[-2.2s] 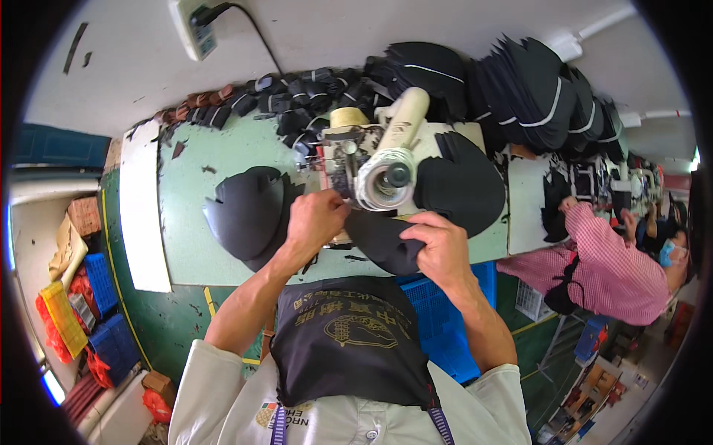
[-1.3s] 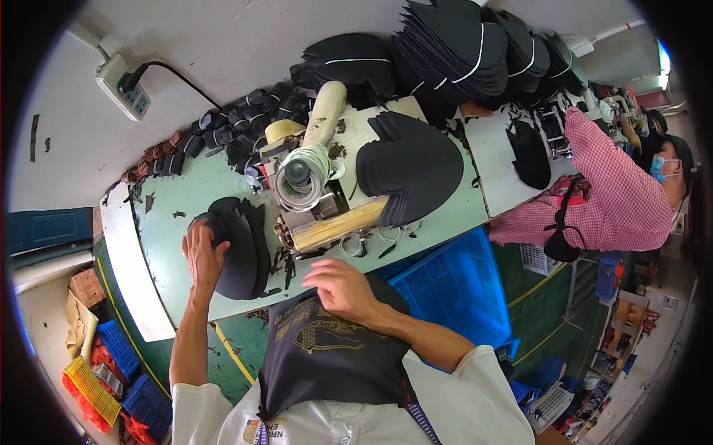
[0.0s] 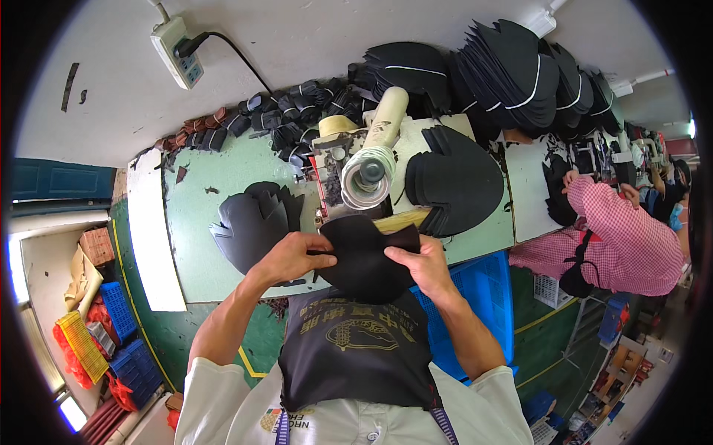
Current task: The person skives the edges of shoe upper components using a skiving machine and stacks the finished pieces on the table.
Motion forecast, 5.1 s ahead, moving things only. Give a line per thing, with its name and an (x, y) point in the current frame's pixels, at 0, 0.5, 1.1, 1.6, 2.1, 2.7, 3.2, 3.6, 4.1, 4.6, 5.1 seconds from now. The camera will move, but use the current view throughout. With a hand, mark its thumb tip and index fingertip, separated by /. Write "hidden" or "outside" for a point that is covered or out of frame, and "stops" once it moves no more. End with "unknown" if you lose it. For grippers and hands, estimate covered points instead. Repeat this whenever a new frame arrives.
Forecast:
black shoe upper piece: (368, 261) (378, 242) (461, 187) (461, 187) (461, 187) (461, 187) (461, 187) (461, 187) hidden hidden hidden
black shoe upper piece: (247, 230) (247, 230) (260, 235) (263, 240) (313, 266) (360, 260) (379, 251) (388, 240) (461, 187) stops
black shoe upper piece: hidden hidden hidden hidden (243, 231) (243, 231) (243, 231) (243, 231) (260, 236) (322, 270) (340, 256)
left hand: (336, 255)/(332, 248) (341, 215)/(337, 216) (255, 226)/(245, 201) (245, 222)/(238, 211) (318, 238)/(318, 230) (354, 235)/(349, 225) (334, 235)/(335, 232) (347, 211)/(342, 210) (258, 228)/(245, 200) (319, 247)/(321, 239) (343, 221)/(335, 218)
right hand: (384, 256)/(379, 242) (413, 244)/(394, 235) (467, 244)/(456, 224) (342, 285)/(327, 281) (336, 263)/(328, 247) (377, 247)/(381, 219) (414, 248)/(400, 241) (424, 236)/(407, 228) (473, 244)/(463, 222) (339, 271)/(332, 255) (351, 249)/(354, 229)

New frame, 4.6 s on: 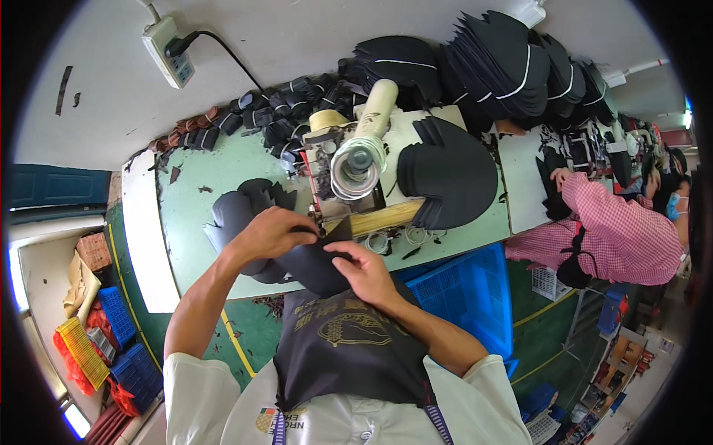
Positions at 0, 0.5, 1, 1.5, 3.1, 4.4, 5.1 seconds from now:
black shoe upper piece: (314, 264) (332, 250) (361, 257) (387, 227) (454, 179) hidden hidden
black shoe upper piece: (232, 218) (232, 218) (232, 218) (232, 218) (358, 253) (456, 176) (456, 176)
black shoe upper piece: hidden hidden hidden hidden (239, 229) (249, 230) (308, 257)
left hand: (312, 242)/(314, 234) (334, 216)/(327, 213) (320, 245)/(321, 241) (344, 207)/(338, 208) (347, 224)/(342, 219) (244, 220)/(232, 194) (317, 231)/(315, 224)
right hand: (332, 266)/(324, 250) (344, 243)/(346, 223) (390, 254)/(382, 238) (426, 229)/(408, 217) (366, 243)/(374, 209) (470, 234)/(462, 214) (335, 254)/(327, 240)

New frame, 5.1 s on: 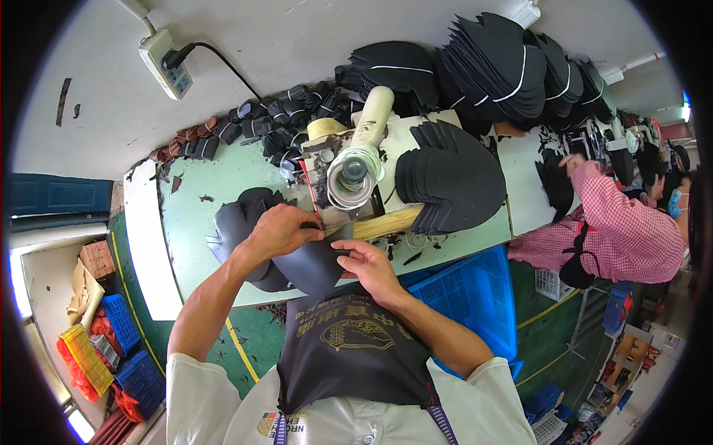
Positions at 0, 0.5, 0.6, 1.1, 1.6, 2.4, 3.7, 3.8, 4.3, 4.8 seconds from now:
black shoe upper piece: (310, 263) (355, 256) (355, 262) (368, 249) (425, 233) (455, 177) (455, 177) (455, 177) (455, 177) hidden
black shoe upper piece: (233, 228) (233, 228) (233, 228) (233, 228) (233, 228) (311, 268) (369, 246) (367, 245) (449, 213) (458, 181)
black shoe upper piece: hidden hidden hidden hidden hidden (232, 235) (232, 235) (232, 235) (232, 235) (252, 243)
left hand: (319, 237)/(317, 230) (347, 227)/(341, 224) (347, 234)/(341, 227) (328, 232)/(331, 231) (326, 220)/(325, 219) (312, 247)/(313, 240) (330, 229)/(331, 224) (331, 222)/(330, 219) (298, 217)/(295, 212) (239, 239)/(234, 219)
right hand: (337, 260)/(329, 246) (365, 244)/(375, 211) (366, 253)/(369, 220) (398, 250)/(389, 241) (463, 231)/(452, 217) (334, 267)/(327, 254) (400, 249)/(389, 243) (400, 246)/(386, 241) (484, 232)/(480, 220) (374, 270)/(361, 259)

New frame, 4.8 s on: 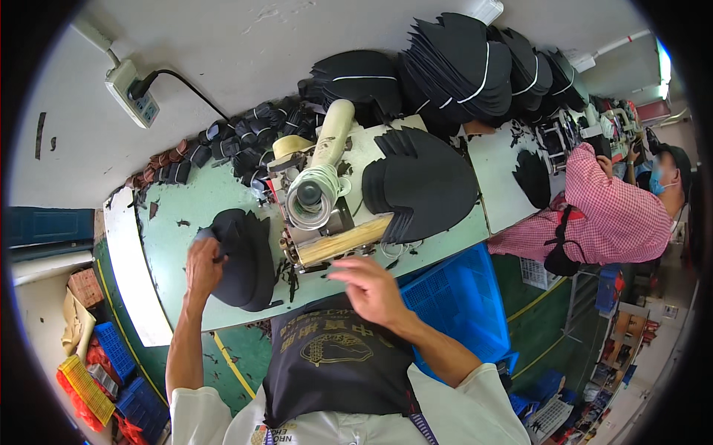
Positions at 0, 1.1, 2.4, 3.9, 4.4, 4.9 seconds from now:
black shoe upper piece: (232, 265) (336, 277) (371, 254) (428, 189) stops
black shoe upper piece: hidden (221, 260) (221, 260) (328, 278) (343, 277) (356, 255)
left hand: (220, 261)/(213, 241) (314, 265)/(313, 253) (321, 234)/(318, 235) (317, 240)/(309, 239) (309, 272)/(308, 269) (313, 228)/(310, 228)
right hand: (353, 281)/(338, 272) (350, 263)/(345, 248) (413, 244)/(391, 231) (333, 254)/(335, 235) (365, 262)/(357, 249) (384, 249)/(365, 241)

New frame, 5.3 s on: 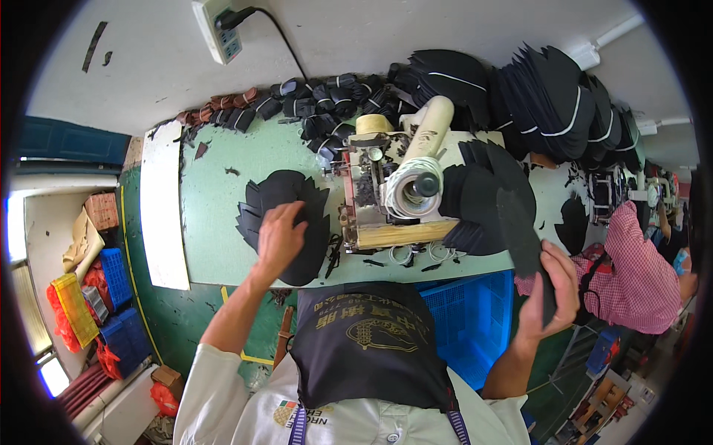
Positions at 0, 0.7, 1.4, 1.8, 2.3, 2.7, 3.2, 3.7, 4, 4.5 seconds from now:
black shoe upper piece: (521, 243) (492, 202) (492, 202) (492, 202) (492, 202) (492, 202) hidden hidden hidden hidden
black shoe upper piece: (284, 220) (340, 262) (392, 262) (398, 250) (409, 247) (418, 243) (492, 204) stops
black shoe upper piece: hidden (276, 215) (276, 215) (276, 215) (276, 215) (276, 215) (285, 220) (336, 273) (335, 257) (382, 270)
left hand: (303, 226)/(301, 207) (350, 232)/(346, 224) (356, 260)/(352, 250) (365, 224)/(362, 223) (375, 218)/(370, 218) (377, 215)/(373, 215) (281, 216)/(279, 187) (335, 242)/(338, 233) (345, 225)/(342, 218) (378, 244)/(377, 231)
right hand: (532, 266)/(532, 248) (361, 262)/(355, 245) (412, 262)/(409, 240) (433, 260)/(419, 251) (438, 249)/(431, 241) (451, 254)/(439, 242) (484, 262)/(477, 240) (355, 272)/(348, 256) (355, 256)/(350, 240) (389, 260)/(393, 231)

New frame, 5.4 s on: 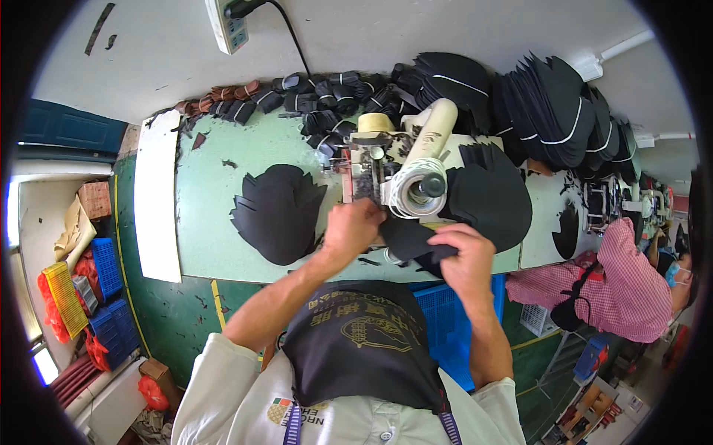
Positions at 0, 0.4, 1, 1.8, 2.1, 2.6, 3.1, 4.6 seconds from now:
black shoe upper piece: (414, 241) (526, 220) (495, 208) (495, 208) (495, 208) (495, 208) (495, 208) hidden
black shoe upper piece: (274, 216) (274, 216) (299, 223) (347, 274) (341, 256) (395, 272) (398, 252) (491, 208)
black shoe upper piece: hidden hidden hidden (289, 210) (289, 210) (289, 210) (289, 210) (339, 258)
left hand: (378, 214)/(372, 213) (286, 211)/(284, 184) (278, 211)/(274, 185) (340, 240)/(338, 230) (347, 220)/(344, 212) (376, 243)/(374, 226) (362, 223)/(361, 222) (344, 221)/(342, 215)
right hand: (448, 255)/(435, 238) (524, 270)/(524, 249) (366, 284)/(354, 278) (352, 266)/(343, 255) (356, 251)/(350, 239) (398, 258)/(399, 231) (429, 264)/(418, 253) (358, 252)/(353, 235)

